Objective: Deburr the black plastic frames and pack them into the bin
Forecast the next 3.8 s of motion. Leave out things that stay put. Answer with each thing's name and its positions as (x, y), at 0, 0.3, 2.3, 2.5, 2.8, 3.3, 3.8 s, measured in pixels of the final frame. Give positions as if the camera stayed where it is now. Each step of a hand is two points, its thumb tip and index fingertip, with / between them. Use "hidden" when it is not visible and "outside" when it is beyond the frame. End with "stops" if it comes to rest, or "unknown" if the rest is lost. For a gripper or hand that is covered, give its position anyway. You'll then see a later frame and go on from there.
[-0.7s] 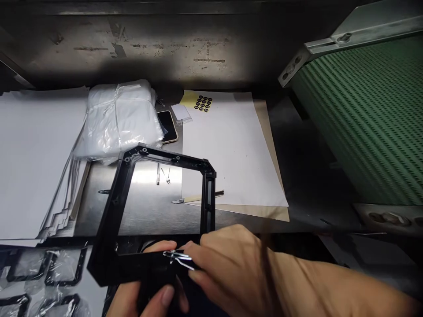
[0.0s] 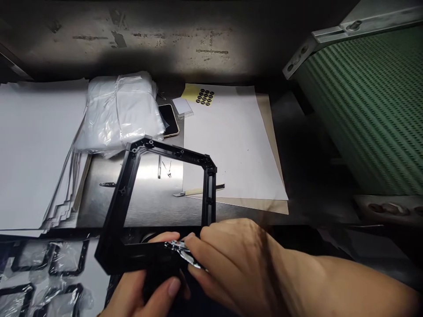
black plastic frame: (159, 210) hidden (189, 246) (186, 243) (186, 241) (185, 238) (186, 236)
metal nail clipper: (184, 252) (187, 241) (190, 293) (184, 287) (176, 277) (179, 273) (173, 274)
right hand: (192, 267)/(189, 262) (202, 265)/(190, 255) (185, 298)/(195, 290) unknown

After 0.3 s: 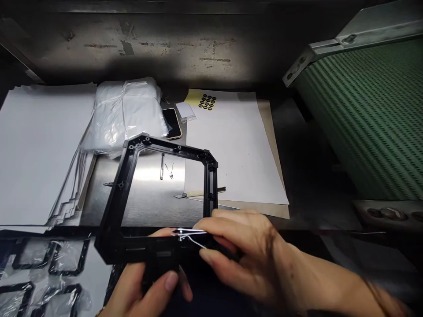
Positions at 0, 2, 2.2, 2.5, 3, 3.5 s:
black plastic frame: hidden (191, 242) (187, 239) (188, 237) stops
metal nail clipper: (190, 235) (191, 283) (186, 277) (179, 269) (182, 265) (176, 266)
right hand: (204, 257)/(191, 248) (187, 286)/(196, 282) unknown

